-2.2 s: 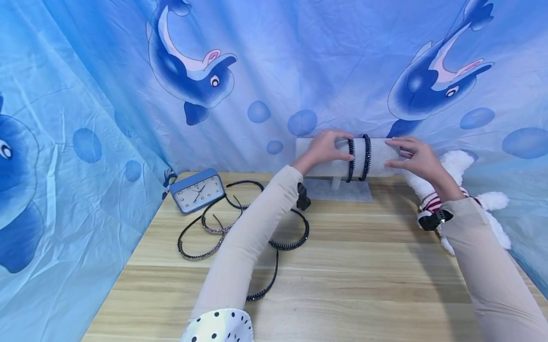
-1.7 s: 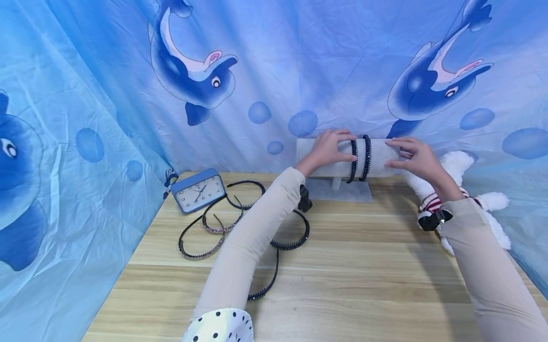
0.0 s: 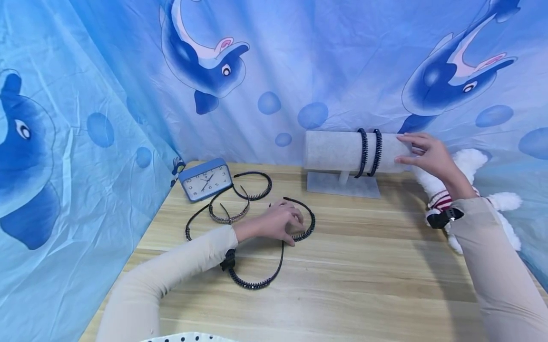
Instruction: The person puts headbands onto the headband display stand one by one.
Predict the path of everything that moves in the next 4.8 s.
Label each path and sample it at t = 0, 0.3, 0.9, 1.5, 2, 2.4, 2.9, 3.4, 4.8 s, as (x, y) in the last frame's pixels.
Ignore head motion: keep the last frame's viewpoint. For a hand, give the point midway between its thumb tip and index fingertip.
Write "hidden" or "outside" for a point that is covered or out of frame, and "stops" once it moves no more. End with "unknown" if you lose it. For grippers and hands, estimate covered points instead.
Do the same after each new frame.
black toothed headband: (305, 235) (306, 233) (307, 231) (303, 217) (293, 195) (289, 185) (283, 169) (282, 159) (303, 149)
left hand: (297, 240) (298, 240) (297, 236) (296, 221) (287, 199) (281, 187) (275, 172) (276, 160) (300, 143)

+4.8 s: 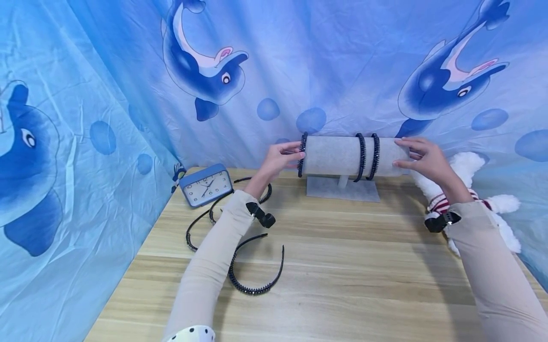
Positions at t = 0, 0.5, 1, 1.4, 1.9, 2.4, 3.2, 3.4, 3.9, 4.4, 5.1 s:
black toothed headband: (302, 154) (305, 154) (306, 154) (307, 154) (307, 155) (308, 154) (319, 154) (322, 154) (333, 156) (344, 156) (352, 156)
left hand: (299, 148) (302, 148) (304, 146) (304, 146) (307, 150) (308, 149) (320, 149) (323, 149) (334, 148) (346, 148) (354, 148)

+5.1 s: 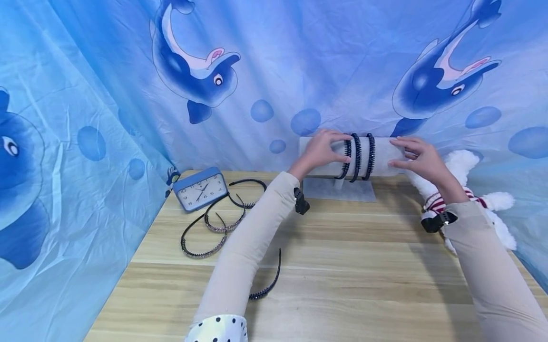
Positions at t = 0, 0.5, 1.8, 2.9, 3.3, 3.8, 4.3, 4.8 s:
black toothed headband: (255, 296) (255, 296) (255, 296) (267, 256) (265, 254) (270, 238) (267, 214) (257, 197)
left hand: (349, 148) (349, 146) (256, 236) (257, 253) (254, 255) (261, 242) (258, 217) (252, 194)

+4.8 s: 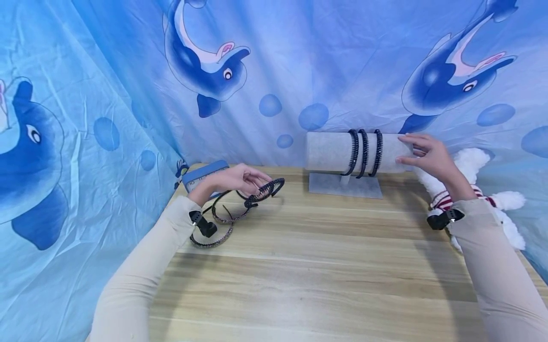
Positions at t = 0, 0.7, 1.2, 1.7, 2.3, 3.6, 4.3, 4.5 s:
black toothed headband: (265, 190) (262, 176) (273, 160) (285, 151) (298, 148) (310, 150) stops
left hand: (259, 187) (261, 168) (269, 152) (281, 143) (294, 136) (308, 140) (310, 142) (313, 142)

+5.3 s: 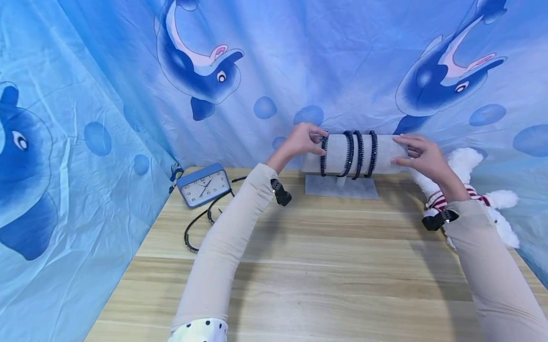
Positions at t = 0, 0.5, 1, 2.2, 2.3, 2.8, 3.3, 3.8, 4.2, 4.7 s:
black toothed headband: (324, 153) (330, 153) (336, 153) stops
black toothed headband: (240, 179) (240, 179) (240, 179) (240, 179) (240, 179) (240, 179) (240, 179) (265, 192) stops
left hand: (323, 144) (330, 144) (336, 144) (321, 139) (314, 141) (273, 166) (262, 188) stops

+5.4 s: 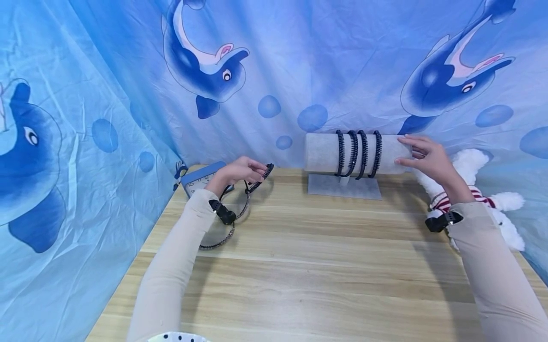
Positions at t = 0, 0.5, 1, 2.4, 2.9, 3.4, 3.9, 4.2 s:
black toothed headband: (263, 177) (263, 175) (268, 171) (272, 163) (284, 156) (293, 152) (301, 152) (302, 151)
left hand: (260, 174) (258, 171) (261, 169) (267, 159) (278, 152) (289, 146) (298, 146) (301, 143)

